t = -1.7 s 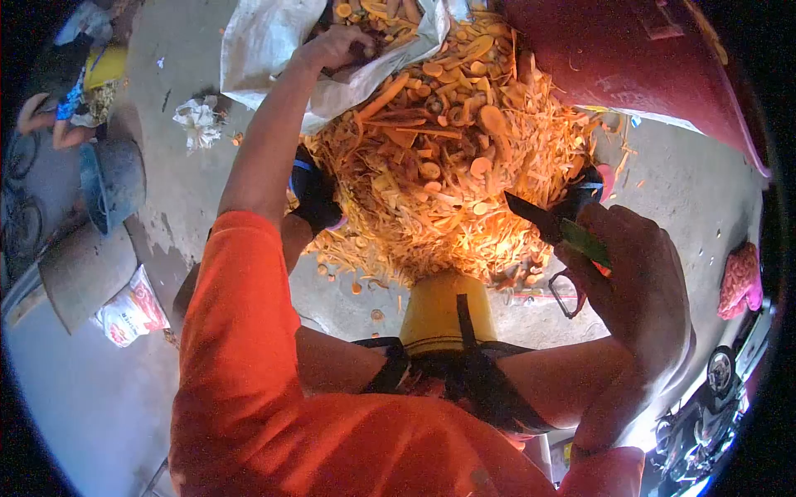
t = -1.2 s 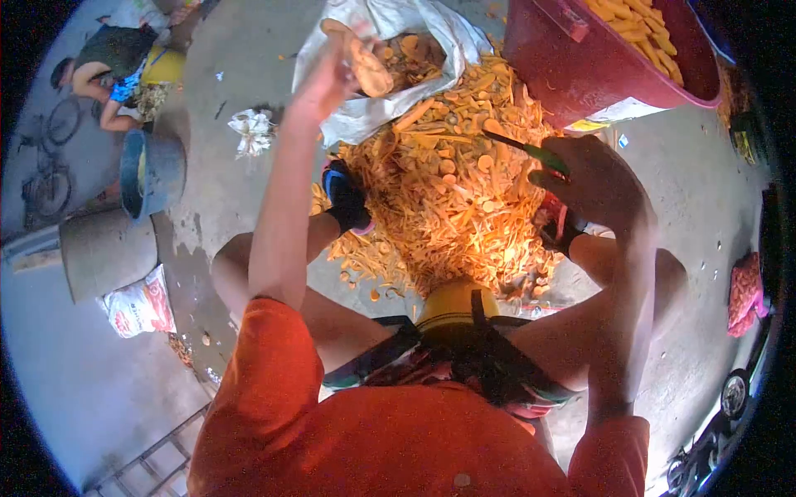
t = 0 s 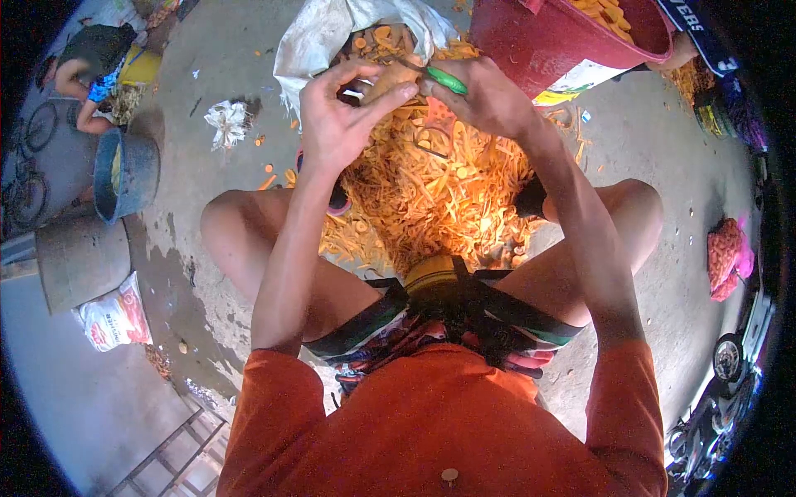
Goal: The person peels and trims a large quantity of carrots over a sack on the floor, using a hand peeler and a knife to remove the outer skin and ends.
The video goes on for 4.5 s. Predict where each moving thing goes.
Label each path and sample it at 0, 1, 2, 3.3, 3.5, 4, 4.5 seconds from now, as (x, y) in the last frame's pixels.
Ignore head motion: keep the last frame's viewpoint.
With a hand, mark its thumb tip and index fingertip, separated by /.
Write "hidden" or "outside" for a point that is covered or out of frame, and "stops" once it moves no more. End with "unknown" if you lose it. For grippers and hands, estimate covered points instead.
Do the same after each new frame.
green-handled knife: (433, 75) (523, 11) (521, 13) (465, 86) (516, 19) (475, 61) (524, 12)
orange plastic peeler: (437, 128) (470, 33) (467, 39) (417, 103) (456, 49) (428, 90) (475, 33)
long carrot: (389, 82) (399, 126) (399, 126) (383, 134) stops
left hand: (401, 93)/(383, 78) (390, 74)/(410, 68) (387, 75)/(409, 73) (384, 70)/(408, 78) (383, 73)/(409, 76) (380, 73)/(403, 74) (385, 74)/(411, 72)
right hand: (434, 89)/(440, 81) (455, 40)/(459, 23) (462, 41)/(463, 17) (423, 95)/(420, 59) (442, 69)/(442, 44) (435, 80)/(430, 50) (457, 43)/(457, 21)

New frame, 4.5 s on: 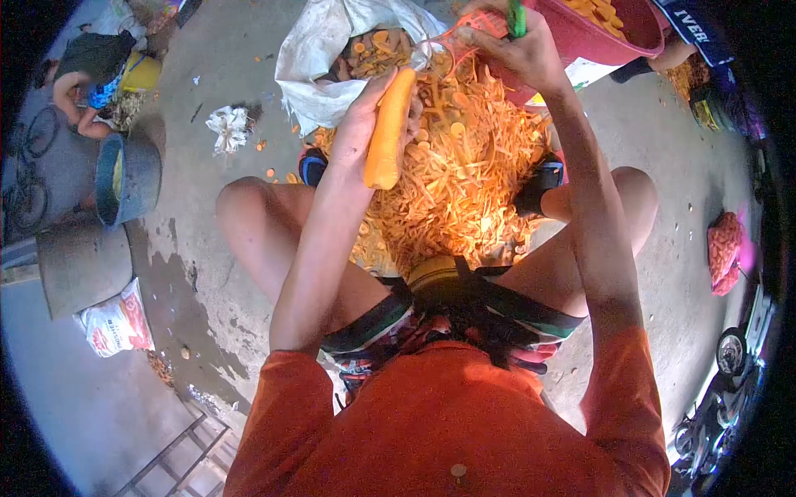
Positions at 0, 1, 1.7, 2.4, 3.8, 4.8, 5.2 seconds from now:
green-handled knife: (516, 12) (498, 18) (464, 64) (469, 38) (528, 13) (443, 105) (433, 116)
orange plastic peeler: (470, 34) (460, 45) (412, 104) (423, 88) (470, 42) (467, 145) (467, 157)
long carrot: (389, 129) (388, 125) (375, 121) (387, 117) (395, 125) (403, 120) (411, 104)
left hand: (386, 74)/(410, 72) (386, 72)/(405, 75) (378, 61)/(403, 63) (386, 64)/(405, 63) (394, 74)/(422, 70) (418, 127)/(420, 117) (428, 134)/(425, 131)
right hand: (453, 43)/(453, 23) (448, 52)/(447, 33) (432, 72)/(430, 46) (437, 67)/(432, 41) (457, 47)/(456, 25) (460, 117)/(457, 101) (451, 125)/(447, 111)

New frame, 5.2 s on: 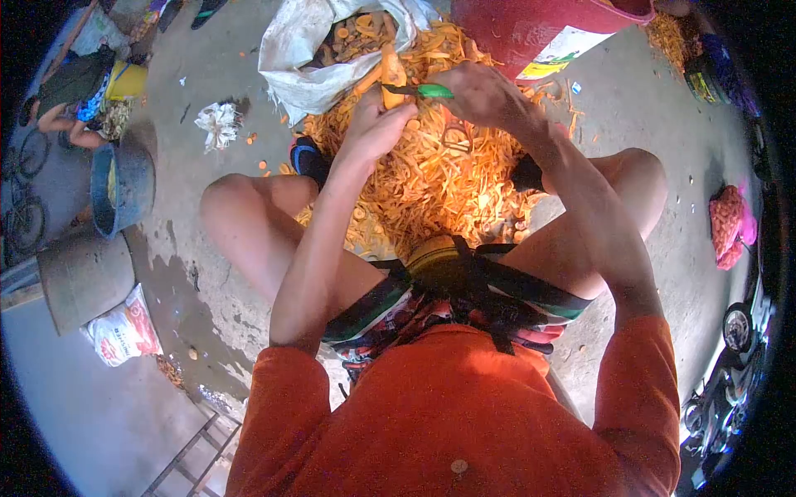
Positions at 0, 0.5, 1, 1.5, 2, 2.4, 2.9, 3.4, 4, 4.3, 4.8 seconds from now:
green-handled knife: (418, 91) (460, 47) (458, 50) (481, 62) (448, 61) (446, 64) (473, 70) (485, 62) (505, 49) (495, 54) (480, 42)
orange plastic peeler: (456, 130) (482, 95) (474, 94) (489, 99) (446, 118) (444, 119) (494, 112) (502, 101) (515, 82) (504, 82) (508, 89)
left hand: (414, 109)/(411, 106) (414, 115)/(413, 117) (411, 109)/(407, 106) (410, 124)/(407, 116) (407, 82)/(390, 75) (396, 86)/(383, 78) (393, 108)/(381, 92) unknown
right hand: (437, 98)/(431, 85) (466, 62)/(473, 54) (473, 67)/(473, 63) (475, 72)/(483, 66) (440, 83)/(443, 75) (438, 83)/(431, 67) (479, 85)/(486, 78) unknown

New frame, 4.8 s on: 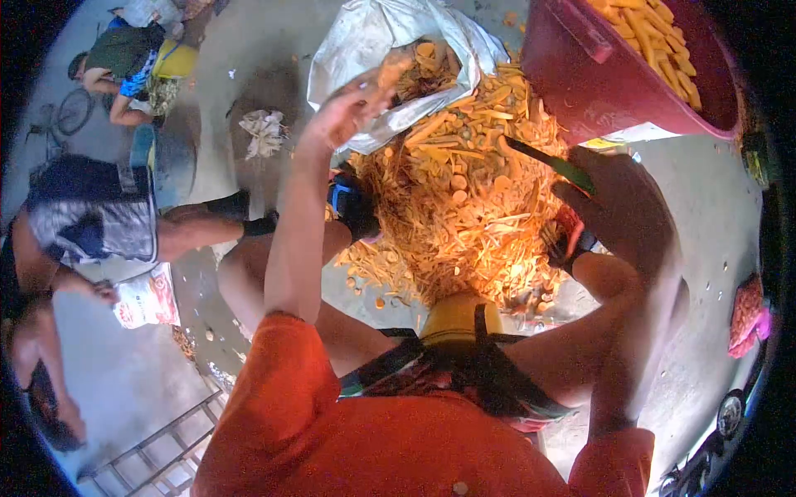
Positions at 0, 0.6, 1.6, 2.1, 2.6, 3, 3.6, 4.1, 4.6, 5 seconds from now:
green-handled knife: (551, 162) (484, 196) (485, 211) (474, 197) (562, 139) (552, 174) (590, 157) (540, 184) (566, 178) (598, 162)
orange plastic peeler: (563, 234) (483, 252) (492, 269) (475, 255) (526, 182) (484, 213) (517, 179) (459, 230) (478, 219) (515, 180)
short thick carrot: (391, 75) (419, 193) (450, 223) (444, 222) (414, 241) (435, 245) (425, 261) (427, 239) (433, 257) (433, 256)
left hand: (371, 85)/(379, 77) (442, 195)/(441, 182) (456, 274)/(446, 174) (456, 270)/(432, 170) (412, 300)/(418, 170) (439, 291)/(432, 193) (427, 313)/(429, 196) (428, 297)/(425, 187) (437, 315)/(446, 188) (435, 319)/(448, 188)
right hand: (567, 188)/(582, 178) (493, 219)/(489, 189) (492, 237)/(487, 217) (484, 218)/(481, 194) (542, 170)/(547, 149) (496, 213)/(493, 180) (533, 197)/(534, 146) (477, 217)/(473, 183) (495, 206)/(494, 179) (505, 191)/(509, 155)

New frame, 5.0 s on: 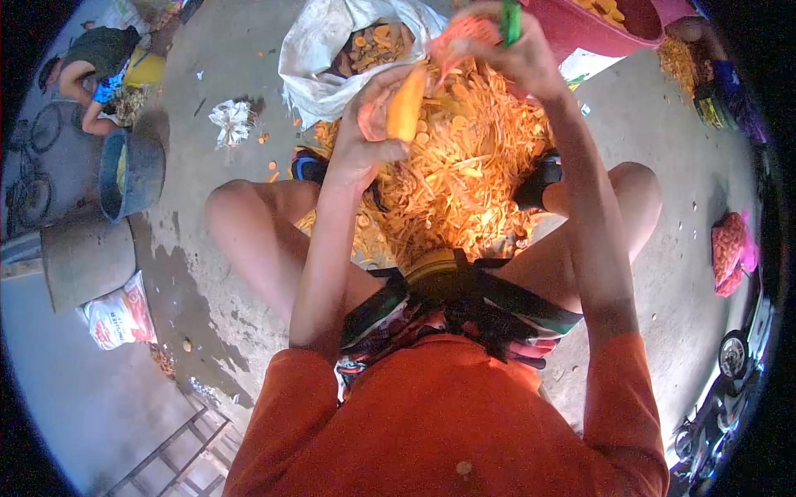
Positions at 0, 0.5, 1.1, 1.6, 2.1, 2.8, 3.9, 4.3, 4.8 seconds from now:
green-handled knife: (511, 17) (497, 33) (489, 30) (511, 22) (528, 18) (521, 15) (506, 45) (526, 38) (439, 74)
orange plastic peeler: (458, 42) (436, 76) (430, 88) (456, 58) (465, 48) (469, 44) (450, 60) (470, 46) (453, 105)
short thick carrot: (405, 106) (398, 95) (401, 97) (401, 105) (407, 112) (403, 104) (401, 117) (402, 110) (378, 101)
left hand: (416, 150)/(410, 65) (416, 141)/(402, 59) (412, 145)/(398, 60) (414, 162)/(396, 63) (412, 159)/(401, 69) (388, 147)/(394, 53) (401, 150)/(401, 69) (402, 157)/(402, 68) (354, 81)/(400, 93)
right hand: (452, 49)/(450, 28) (450, 53)/(444, 32) (449, 55)/(446, 36) (458, 57)/(452, 35) (467, 47)/(460, 31) (476, 37)/(471, 18) (457, 61)/(447, 35) (467, 48)/(463, 25) (450, 97)/(450, 80)

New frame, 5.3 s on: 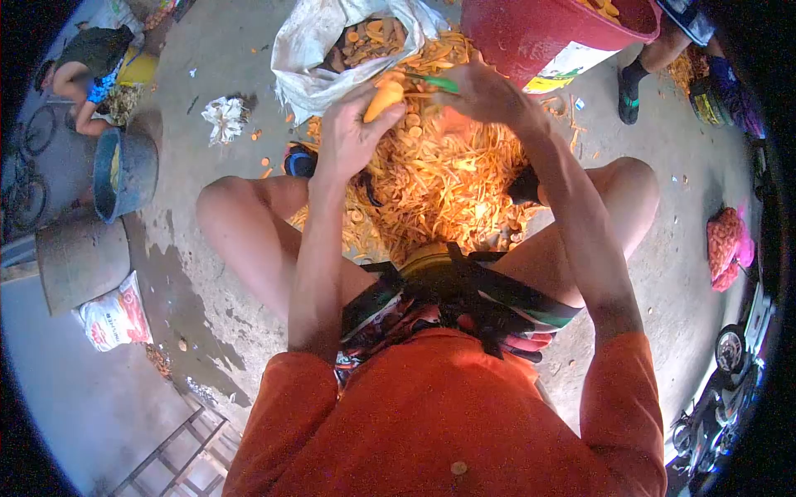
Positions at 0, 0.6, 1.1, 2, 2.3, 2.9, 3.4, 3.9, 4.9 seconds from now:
green-handled knife: (427, 81) (445, 85) (469, 82) (504, 72) (511, 70) (480, 65) (443, 61) (459, 57) (480, 17)
orange plastic peeler: (455, 123) (473, 129) (483, 124) (506, 104) (510, 100) (504, 123) (447, 118) (474, 97) (458, 48)
tapered carrot: hidden hidden hidden hidden (336, 57) (307, 38) (390, 77) (389, 68) (373, 89)
left hand: (400, 104)/(387, 98) (402, 102)/(391, 97) outside (334, 66)/(325, 63) (329, 67)/(320, 63) (281, 25)/(281, 8) (396, 83)/(389, 76) (395, 74)/(382, 67) (363, 52)/(370, 48)
right hand: (437, 98)/(442, 86) (450, 101)/(459, 89) (476, 100)/(493, 92) (511, 83)/(519, 83) (514, 78)/(524, 77) (497, 84)/(515, 80) (449, 81)/(459, 73) (457, 68)/(467, 61) (460, 50)/(464, 35)

